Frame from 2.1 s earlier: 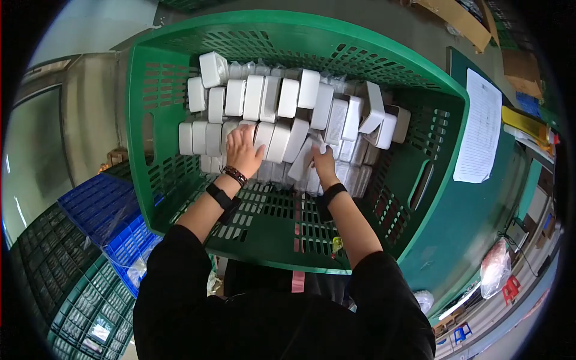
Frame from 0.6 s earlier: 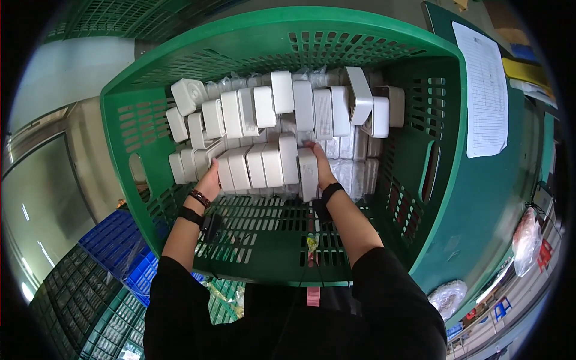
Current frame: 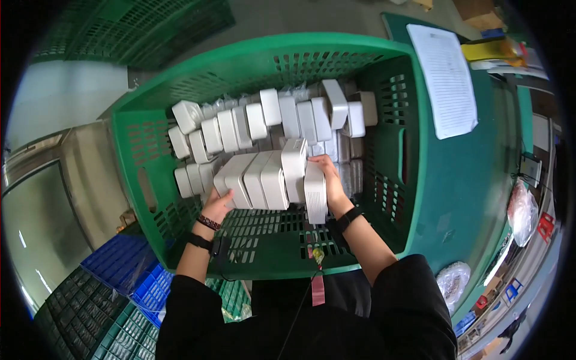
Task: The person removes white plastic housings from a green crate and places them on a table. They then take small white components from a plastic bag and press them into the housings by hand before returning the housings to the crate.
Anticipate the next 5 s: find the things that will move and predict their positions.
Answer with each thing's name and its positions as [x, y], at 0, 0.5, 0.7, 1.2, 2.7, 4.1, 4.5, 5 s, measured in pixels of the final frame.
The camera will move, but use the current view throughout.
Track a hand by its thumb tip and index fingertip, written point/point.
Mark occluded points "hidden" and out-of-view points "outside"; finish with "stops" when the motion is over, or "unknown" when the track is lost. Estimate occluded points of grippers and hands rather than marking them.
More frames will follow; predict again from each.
white plastic housing: [224, 178] [489, 304] [493, 309] [454, 296] [448, 263] [460, 275] stops
white plastic housing: [239, 180] [469, 270] [482, 292] [443, 294] [437, 280] [451, 283] stops
white plastic housing: [257, 180] [480, 301] [480, 311] [443, 307] [440, 300] [440, 300] [440, 301] [427, 288]
white plastic housing: [275, 180] [477, 297] [475, 313] [438, 310] stops
white plastic housing: [294, 168] [480, 265] [472, 298] [432, 307] [424, 299] [428, 309] [414, 316] [422, 328]
white plastic housing: [315, 192] [469, 319] [460, 331] [429, 326] [409, 339] [416, 334] stops
left hand: [231, 190]/[228, 174] [442, 296]/[461, 218] [476, 305]/[492, 266] [449, 304]/[453, 284] [447, 268]/[453, 261] [440, 296]/[448, 291] [441, 318]/[456, 303] [433, 303]/[441, 290]
right hand: [319, 163]/[309, 162] [493, 302]/[495, 286] [475, 321]/[476, 313] [436, 315]/[437, 311] [408, 342]/[401, 344] [431, 319]/[436, 319] [411, 326]/[416, 324] [442, 321]/[449, 320]

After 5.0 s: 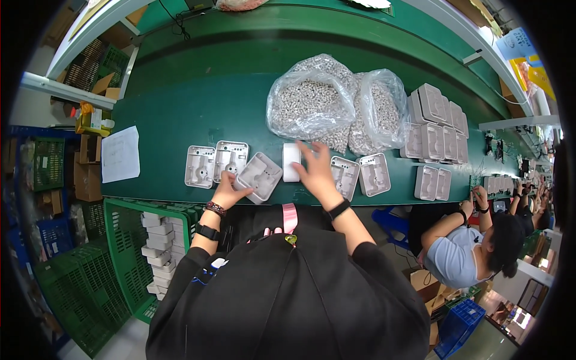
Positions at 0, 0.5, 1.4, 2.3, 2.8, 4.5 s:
white plastic housing: [200, 166] [200, 166] [203, 165] [237, 161] [246, 166] [246, 166]
white plastic housing: [230, 161] [230, 161] [236, 165] [272, 159] hidden [281, 165]
white plastic housing: [259, 177] [265, 187] [307, 171] stops
white plastic housing: [292, 162] [305, 186] [339, 170] stops
white plastic housing: [344, 177] [344, 177] [338, 181] [365, 170] [377, 169] [377, 169]
white plastic housing: [374, 174] [374, 174] [370, 181] [390, 170] stops
left hand: [249, 189]/[234, 178] [253, 197]/[245, 196] [229, 166]/[216, 159] [258, 171]/[252, 155] [321, 107]/[314, 93] [307, 81]/[314, 84]
right hand: [295, 164]/[302, 144] [319, 191]/[326, 184] [350, 184]/[356, 180] [376, 176]/[382, 167] [395, 177]/[396, 168] [386, 172]/[386, 169]

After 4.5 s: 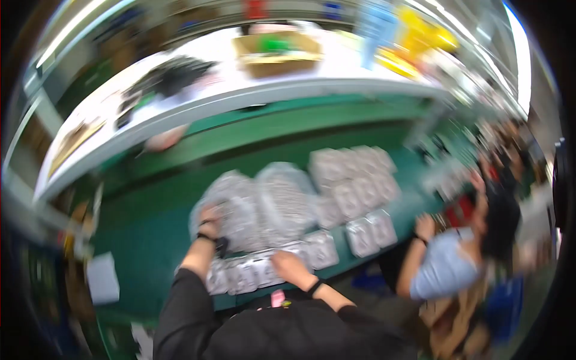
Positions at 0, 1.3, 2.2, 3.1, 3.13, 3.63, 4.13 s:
handful of small white components: hidden [271, 261] [298, 254] [304, 261] [302, 262] [290, 272] [286, 280]
left hand: [210, 206]/[216, 206] [265, 246]/[273, 250] [305, 255]/[303, 252] [315, 265]/[311, 263] [313, 264]/[310, 263] [300, 269]/[297, 269] [284, 268]/[291, 270]
right hand: [274, 262]/[275, 259] [274, 258]/[276, 253] [311, 254]/[311, 250] [320, 252]/[320, 249] [321, 246]/[322, 244] [317, 238]/[316, 236] [292, 272]/[289, 267]

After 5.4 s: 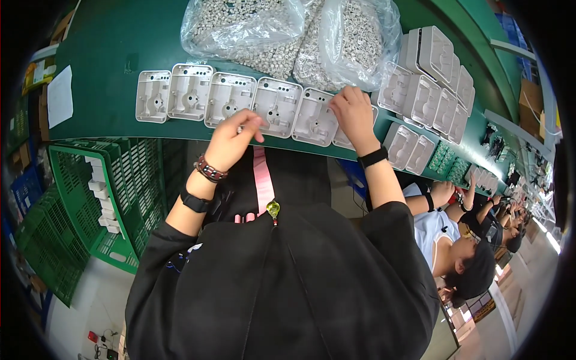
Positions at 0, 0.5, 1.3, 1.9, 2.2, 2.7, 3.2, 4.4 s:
handful of small white components: hidden hidden [254, 129] [248, 145] [231, 139] [204, 129] hidden [208, 126]
left hand: [260, 125]/[264, 130] [242, 112]/[251, 117] [262, 133]/[273, 122] [254, 156]/[268, 125] [223, 117]/[229, 99] [211, 113]/[218, 104] [208, 109]/[216, 102] [210, 101]/[225, 103]
right hand: [328, 111]/[332, 109] [326, 103]/[324, 96] [267, 129]/[263, 123] [264, 141]/[265, 137] [325, 96]/[327, 92] [278, 87]/[280, 85] [279, 89]/[281, 88] [273, 95]/[279, 85]

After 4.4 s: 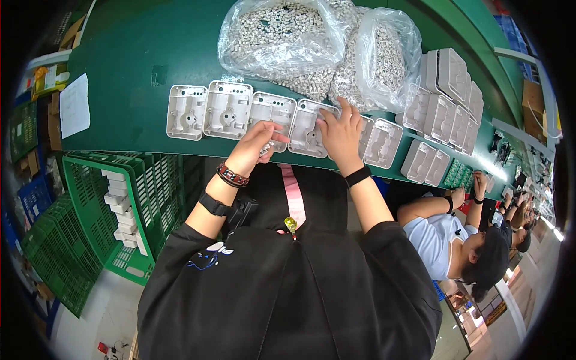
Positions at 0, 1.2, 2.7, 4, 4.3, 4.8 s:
handful of small white components: [265, 149] [248, 128] hidden [209, 120] [199, 122] [182, 126]
left hand: [269, 125]/[281, 128] [245, 133]/[248, 141] [185, 86]/[189, 84] [203, 118]/[207, 121] [188, 119]/[194, 119] [159, 109]/[170, 107]
right hand: [322, 120]/[327, 111] [248, 136]/[247, 127] [269, 99]/[269, 95] [211, 123]/[210, 116] [208, 108]/[206, 102] [222, 88]/[222, 86]

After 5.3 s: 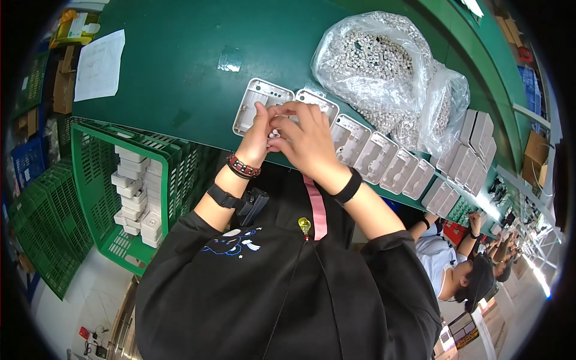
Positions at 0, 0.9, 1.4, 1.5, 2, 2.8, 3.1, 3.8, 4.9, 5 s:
handful of small white components: hidden hidden hidden hidden hidden [472, 132] [472, 178] [462, 200] hidden hidden
left hand: [256, 99]/[291, 111] [265, 117]/[271, 117] [196, 111]/[207, 109] [199, 111]/[209, 108] [373, 60]/[373, 55] [465, 137]/[462, 133] [475, 166]/[475, 173] [466, 188]/[466, 196] [434, 192]/[434, 184] [423, 188]/[425, 179]
right hand: [278, 141]/[276, 127] [277, 127]/[278, 122] [271, 93]/[275, 92] [271, 93]/[274, 91] [438, 133]/[443, 128] [471, 132]/[473, 131] [473, 185]/[478, 182] [480, 204]/[479, 194] [450, 183]/[450, 181] [441, 178]/[441, 175]

